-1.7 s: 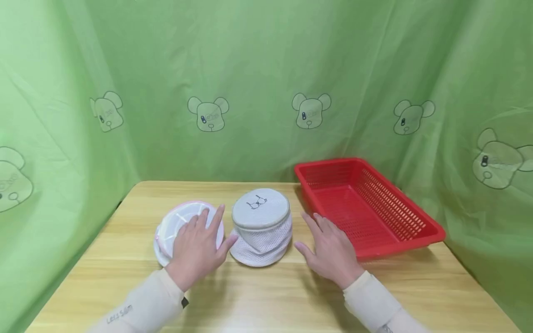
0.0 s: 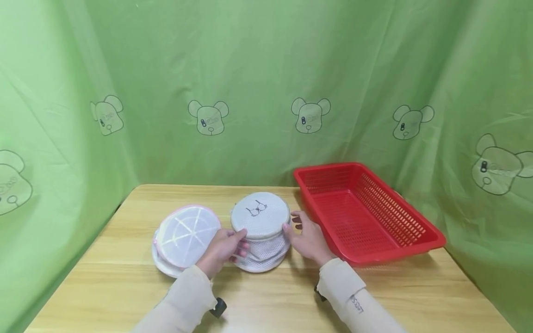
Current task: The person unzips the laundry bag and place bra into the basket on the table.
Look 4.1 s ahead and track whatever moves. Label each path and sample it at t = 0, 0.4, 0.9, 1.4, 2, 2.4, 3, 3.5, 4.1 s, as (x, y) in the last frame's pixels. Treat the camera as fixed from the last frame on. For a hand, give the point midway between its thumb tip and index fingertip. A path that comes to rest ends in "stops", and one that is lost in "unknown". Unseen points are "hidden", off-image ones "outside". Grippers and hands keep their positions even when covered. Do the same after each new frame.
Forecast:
white mesh laundry bag with bra logo: (261, 230) (260, 231) (260, 233) (260, 238) (259, 243) (257, 241) (256, 232) (259, 231) (260, 230)
left hand: (260, 234) (262, 242) (247, 228) (242, 213) (250, 225) (248, 222) (254, 222) (261, 224) (267, 226)
right hand: (300, 218) (300, 219) (303, 223) (302, 223) (301, 222) (299, 220) (290, 230) (279, 243) (272, 244)

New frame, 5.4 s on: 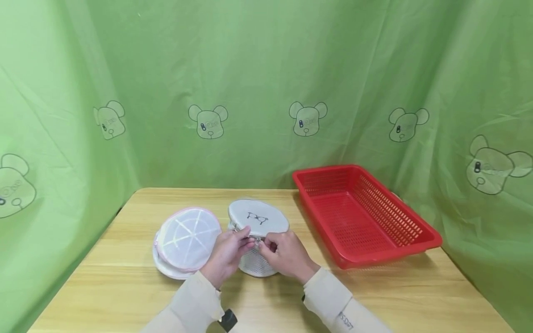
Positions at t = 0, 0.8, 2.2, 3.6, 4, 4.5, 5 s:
white mesh laundry bag with bra logo: (258, 231) (254, 235) (253, 236) stops
left hand: (265, 227) (255, 226) (248, 227) (253, 232) (268, 240) stops
right hand: (277, 249) (291, 248) (301, 244) (298, 247) (293, 252) stops

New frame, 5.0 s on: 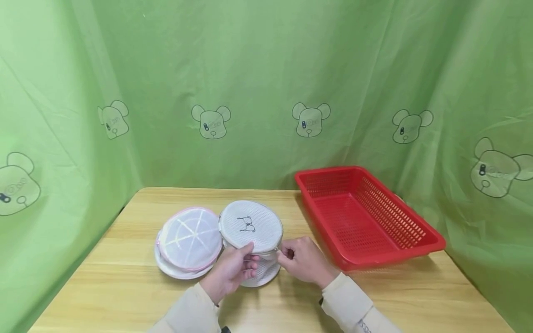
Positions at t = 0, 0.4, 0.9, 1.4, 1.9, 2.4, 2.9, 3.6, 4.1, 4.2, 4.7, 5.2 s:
left hand: (269, 245) (268, 245) (266, 244) (263, 244) (258, 244) (257, 244) (256, 246) (257, 242) (253, 240) (252, 237) stops
right hand: (297, 256) (299, 255) (301, 255) (301, 254) (303, 253) (303, 253) (304, 251) (307, 244) (304, 247) (303, 246) (298, 251) (293, 254)

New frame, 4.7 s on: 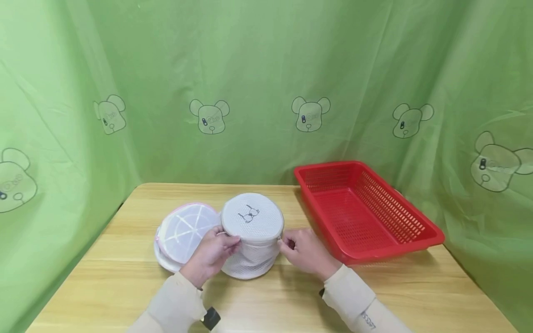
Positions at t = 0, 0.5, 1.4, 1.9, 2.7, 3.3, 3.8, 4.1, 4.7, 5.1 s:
left hand: (252, 232) (251, 229) (266, 231) (265, 236) (261, 239) (258, 240) (255, 241) (254, 243) (252, 243) (267, 271)
right hand: (298, 246) (293, 249) (286, 251) (291, 251) (298, 248) (303, 245) (305, 241) stops

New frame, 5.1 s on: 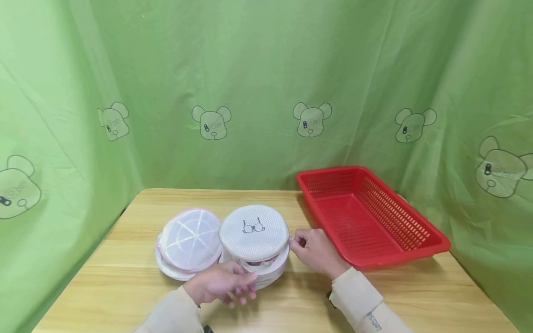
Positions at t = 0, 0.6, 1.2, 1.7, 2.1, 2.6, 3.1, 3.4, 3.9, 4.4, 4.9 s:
left hand: (269, 278) (264, 252) (256, 237) (261, 244) (261, 245) (258, 246) (256, 247) (255, 248) (253, 249) (250, 249) (249, 251)
right hand: (309, 244) (305, 255) (294, 262) (288, 264) (291, 263) (298, 259) (304, 254) (306, 252) (310, 247) (312, 243) (312, 240)

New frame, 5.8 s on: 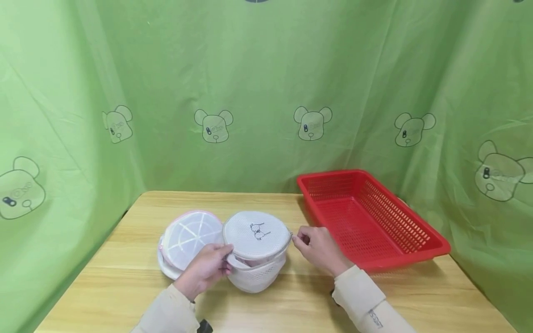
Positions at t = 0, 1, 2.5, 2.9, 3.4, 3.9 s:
left hand: (248, 247) (283, 279) (269, 255) (270, 255) (275, 258) (248, 247)
right hand: (309, 240) (306, 250) (297, 265) (300, 265) (303, 255) (308, 246)

